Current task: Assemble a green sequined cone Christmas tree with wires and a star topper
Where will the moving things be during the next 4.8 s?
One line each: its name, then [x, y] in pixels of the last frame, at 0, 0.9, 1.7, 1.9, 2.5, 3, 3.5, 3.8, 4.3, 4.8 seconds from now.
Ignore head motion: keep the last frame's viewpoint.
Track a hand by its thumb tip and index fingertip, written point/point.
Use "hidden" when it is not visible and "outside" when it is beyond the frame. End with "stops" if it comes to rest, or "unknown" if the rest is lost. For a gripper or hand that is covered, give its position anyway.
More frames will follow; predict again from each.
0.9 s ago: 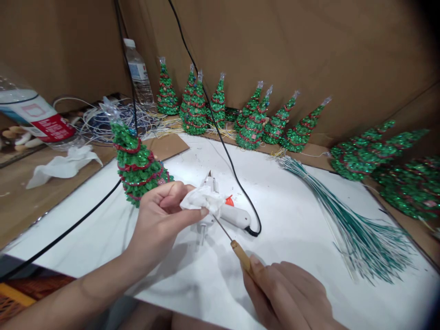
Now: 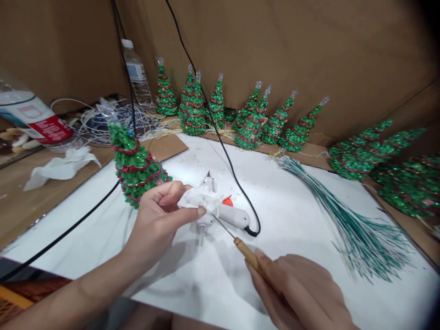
wooden-handled awl: [240, 245] [246, 246] [246, 177] [237, 177] [222, 191] [219, 188] [217, 189] [226, 183] [225, 194] [223, 190]
crumpled white tissue: [202, 199] [204, 203] [217, 229] [216, 232] [215, 249] [217, 256] [220, 256] [216, 245] [227, 254] [218, 243]
left hand: [204, 210]/[163, 209] [206, 210]/[165, 207] [219, 244]/[186, 221] [221, 245]/[189, 222] [224, 257]/[187, 229] [219, 260]/[174, 231] [220, 256]/[176, 234] [223, 250]/[184, 235] [226, 254]/[191, 239] [219, 247]/[191, 230]
right hand: [256, 258]/[256, 266] [270, 260]/[267, 266] [253, 142]/[247, 165] [236, 139]/[239, 164] [210, 153]/[221, 179] [216, 150]/[214, 173] [214, 154]/[206, 173] [221, 143]/[226, 169] [212, 155]/[223, 178] [208, 155]/[224, 180]

